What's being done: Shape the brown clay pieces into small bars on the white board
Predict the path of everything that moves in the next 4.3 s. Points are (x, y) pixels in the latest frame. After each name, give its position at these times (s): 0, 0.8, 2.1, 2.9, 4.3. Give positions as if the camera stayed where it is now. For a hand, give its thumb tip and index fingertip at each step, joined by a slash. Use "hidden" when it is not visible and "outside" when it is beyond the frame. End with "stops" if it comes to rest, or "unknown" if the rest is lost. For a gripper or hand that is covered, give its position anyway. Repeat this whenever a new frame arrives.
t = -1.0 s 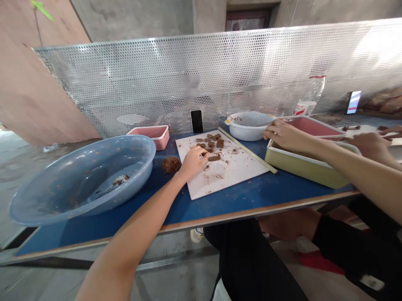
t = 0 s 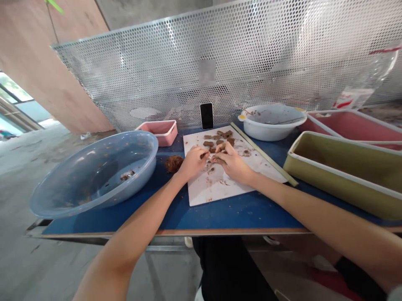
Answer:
left hand: (212, 153)/(210, 160) (219, 163)/(218, 166) (216, 161)/(215, 160) (216, 158)/(216, 159) (214, 153)/(211, 161)
right hand: (214, 159)/(213, 163) (212, 163)/(218, 162) (218, 160)/(214, 159) (217, 158)/(215, 156) (218, 156)/(217, 155)

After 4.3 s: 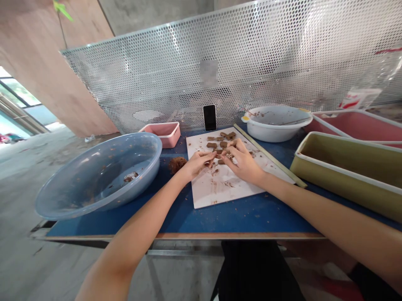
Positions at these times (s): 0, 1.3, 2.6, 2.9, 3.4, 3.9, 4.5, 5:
left hand: (219, 153)/(215, 162) (210, 149)/(212, 154) (221, 159)/(220, 161) (221, 158)/(218, 163) (206, 146)/(207, 148) (205, 151)/(209, 151) stops
right hand: (222, 157)/(221, 156) (221, 157)/(221, 158) (220, 158)/(217, 155) (220, 158)/(218, 156) (226, 149)/(226, 150) (221, 154)/(221, 157) (219, 158)/(219, 160) (218, 159)/(219, 161)

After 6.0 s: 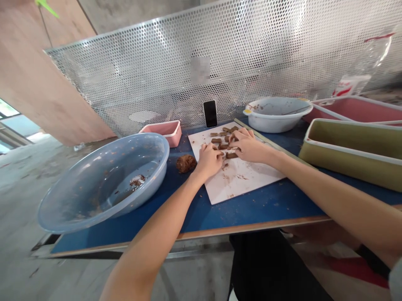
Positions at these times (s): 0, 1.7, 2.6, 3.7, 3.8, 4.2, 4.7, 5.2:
left hand: (219, 155)/(224, 157) (218, 156)/(225, 158) (219, 156)/(225, 158) (217, 155)/(220, 154) (217, 155)/(218, 153) (218, 158)/(218, 159) (222, 164)/(222, 158) (223, 161)/(223, 158)

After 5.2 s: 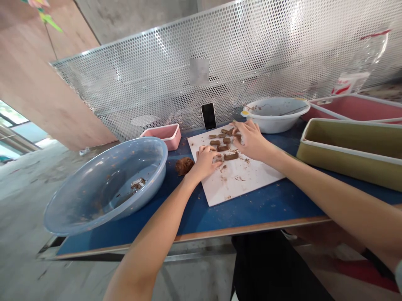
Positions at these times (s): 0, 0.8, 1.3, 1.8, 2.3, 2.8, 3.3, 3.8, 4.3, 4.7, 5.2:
short brown clay piece: (237, 135) (235, 138) (235, 139) (234, 142) (225, 144) (225, 145) hidden hidden hidden hidden hidden
left hand: (222, 163)/(222, 160) (222, 162)/(221, 161) (220, 163)/(219, 161) (221, 163)/(221, 163) (225, 148)/(218, 145) (225, 144)/(221, 141) (214, 140)/(216, 139) (212, 145)/(216, 143) (212, 146)/(216, 144) (213, 148)/(217, 145) (216, 149)/(220, 147)
right hand: (235, 139)/(228, 125) (232, 142)/(226, 135) (231, 143)/(225, 137) (229, 145)/(223, 141) (224, 149)/(220, 146) (222, 147)/(221, 147) (223, 147)/(222, 150) (226, 144)/(230, 152) (227, 142)/(230, 151) (226, 143)/(225, 148) (225, 148)/(231, 157)

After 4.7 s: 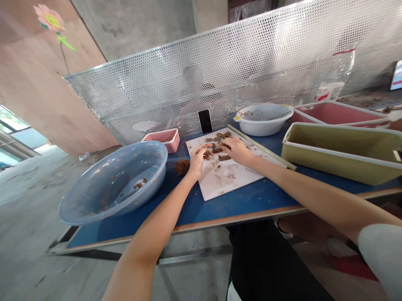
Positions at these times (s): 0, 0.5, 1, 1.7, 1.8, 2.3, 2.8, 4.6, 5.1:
thin dark clay piece: hidden hidden (207, 152) (212, 154) (213, 155) (211, 157) (212, 157) (225, 181) (226, 179)
left hand: (208, 149)/(212, 147) (210, 151)/(214, 149) (213, 149)/(213, 143) (219, 151)/(219, 150) (219, 152)/(220, 149) (216, 154)/(215, 142) (216, 153)/(214, 139) (234, 180)/(223, 187) (233, 176)/(221, 184)
right hand: (220, 145)/(219, 149) (219, 149)/(224, 158) (219, 147)/(219, 150) (217, 149)/(222, 153) (217, 148)/(223, 153) (216, 150)/(222, 155) (218, 147)/(218, 152) unknown

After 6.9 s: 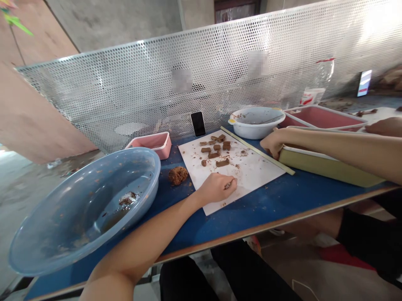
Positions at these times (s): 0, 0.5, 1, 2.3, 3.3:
right hand: (268, 151)/(269, 149) (268, 158)/(266, 153) (253, 139)/(259, 138) (229, 164)/(228, 167) (230, 160)/(230, 161)

